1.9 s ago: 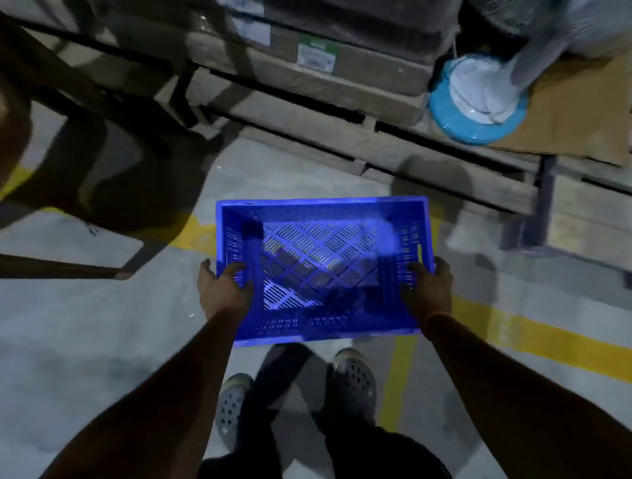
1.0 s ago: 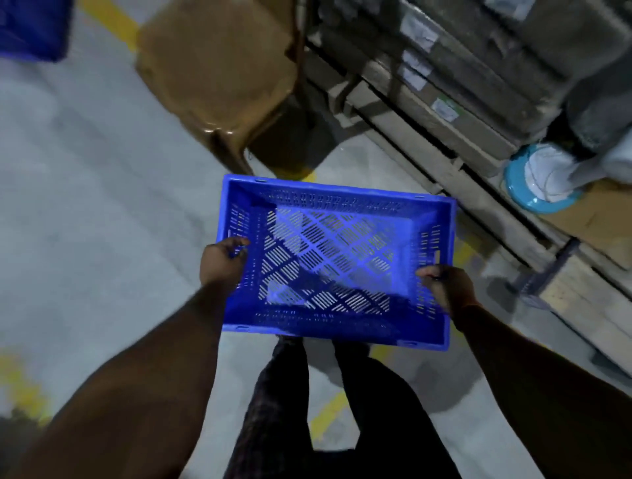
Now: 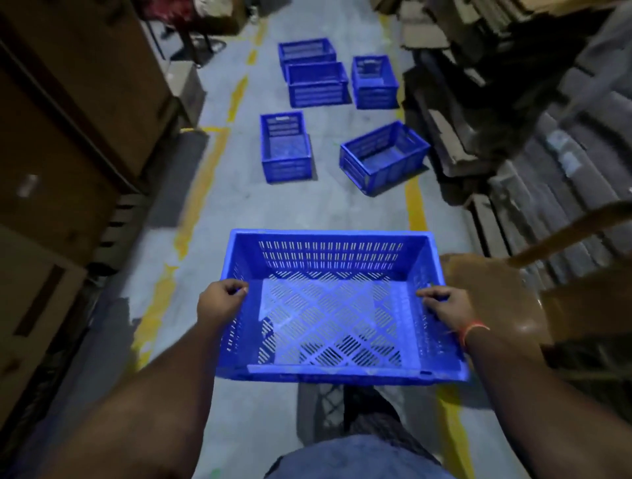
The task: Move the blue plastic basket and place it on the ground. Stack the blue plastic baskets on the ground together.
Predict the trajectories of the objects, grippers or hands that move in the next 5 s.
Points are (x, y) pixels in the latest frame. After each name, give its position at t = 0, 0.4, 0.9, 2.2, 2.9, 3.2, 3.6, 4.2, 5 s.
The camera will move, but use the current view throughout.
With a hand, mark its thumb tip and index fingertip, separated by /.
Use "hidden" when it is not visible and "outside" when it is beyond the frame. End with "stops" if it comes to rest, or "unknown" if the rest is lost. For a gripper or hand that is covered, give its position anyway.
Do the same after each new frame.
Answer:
blue plastic basket with slotted base: (338, 306) (305, 253) (255, 231) (240, 276) (211, 289) stops
left hand: (246, 291)/(247, 291) (227, 232)/(225, 229) (182, 210)/(176, 210) (211, 269)/(206, 276) (213, 160)/(209, 162) (233, 129)/(231, 128) (302, 90)/(302, 88) (355, 85)/(355, 82) (361, 160)/(357, 158)
right hand: (429, 305)/(421, 298) (367, 191)/(359, 185) (273, 139)/(266, 138) (232, 212)/(226, 210) (249, 138)/(243, 138) (276, 111)/(271, 110) (337, 89)/(333, 86) (388, 81)/(385, 84) (382, 155)/(377, 152)

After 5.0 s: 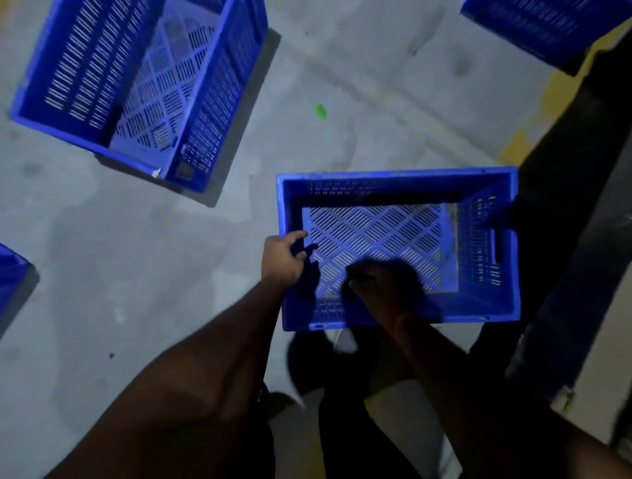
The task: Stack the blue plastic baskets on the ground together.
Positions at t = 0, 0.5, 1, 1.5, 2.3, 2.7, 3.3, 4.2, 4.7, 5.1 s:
blue plastic basket with slotted base: (397, 249) (340, 246) (304, 250) (304, 249) (122, 370) outside outside outside outside outside
left hand: (300, 257)/(302, 237) (246, 248)/(249, 235) (217, 260)/(215, 247) (219, 257)/(217, 249) outside unknown
right hand: (356, 287)/(347, 274) (313, 269)/(307, 257) (356, 255)/(354, 239) (387, 250)/(389, 238) (315, 330)/(302, 294) unknown

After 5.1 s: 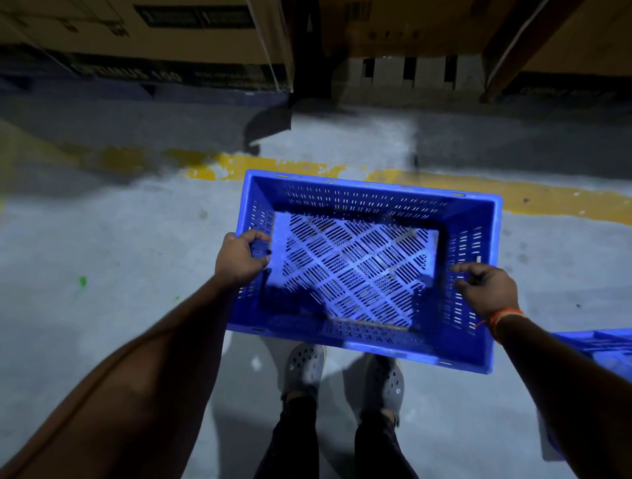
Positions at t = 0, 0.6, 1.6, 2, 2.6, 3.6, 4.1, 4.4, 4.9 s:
blue plastic basket with slotted base: (363, 270) (359, 263) (347, 258) stops
left hand: (266, 261)/(267, 242) (267, 254)/(264, 247) (287, 320)/(279, 289) outside unknown
right hand: (456, 283)/(453, 270) (457, 279)/(453, 273) (496, 388)/(498, 349) outside unknown

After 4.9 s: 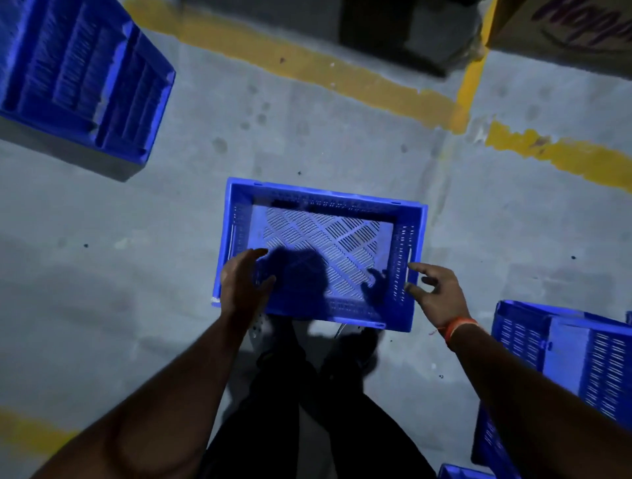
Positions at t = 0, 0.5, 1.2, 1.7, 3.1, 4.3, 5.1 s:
blue plastic basket with slotted base: (320, 255) (325, 255) (331, 273) (267, 335) outside outside outside
left hand: (272, 281)/(264, 258) (254, 247)/(239, 230) (213, 259)/(215, 251) outside outside outside outside
right hand: (408, 288)/(410, 270) (395, 266)/(396, 251) (426, 285)/(423, 266) (549, 412)/(554, 390) outside outside outside

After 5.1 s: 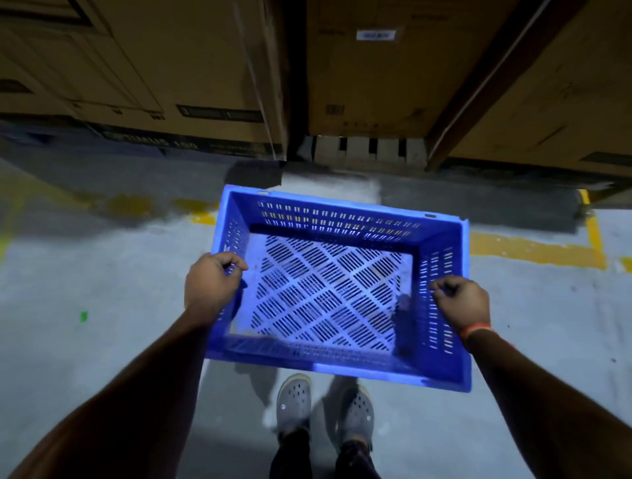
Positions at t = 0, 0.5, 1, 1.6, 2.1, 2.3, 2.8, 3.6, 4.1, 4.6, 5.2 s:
blue plastic basket with slotted base: (341, 286) (338, 289) (327, 287) (344, 285) (346, 273) (347, 268) (332, 265) (367, 270) (347, 265) (351, 270) (352, 268)
left hand: (238, 271)/(242, 268) (231, 276)/(237, 276) (230, 276)/(234, 278) (232, 273)/(238, 273) (231, 271)/(236, 271) (235, 268)/(233, 266) (240, 276)/(225, 262) (259, 281)/(250, 266) (252, 269)/(252, 267) (253, 272)/(255, 276) (253, 269)/(253, 269)
right hand: (434, 292)/(435, 292) (432, 294)/(432, 297) (431, 291)/(430, 291) (431, 290)/(429, 287) (429, 286)/(430, 287) (432, 287)/(432, 286) (432, 295)/(434, 289) (445, 293)/(448, 287) stops

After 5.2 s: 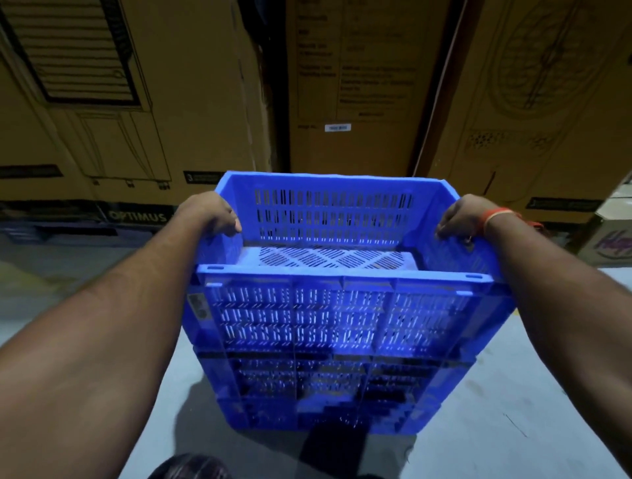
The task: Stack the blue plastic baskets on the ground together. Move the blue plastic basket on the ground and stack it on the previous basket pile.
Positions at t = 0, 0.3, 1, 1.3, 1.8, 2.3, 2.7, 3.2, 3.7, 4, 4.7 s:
left hand: (233, 233)/(233, 233) (227, 234)/(232, 233) (306, 131)/(305, 126) (601, 50)/(618, 30) unknown
right hand: (442, 239)/(443, 234) (442, 236)/(442, 233) (509, 142)/(498, 144) outside unknown

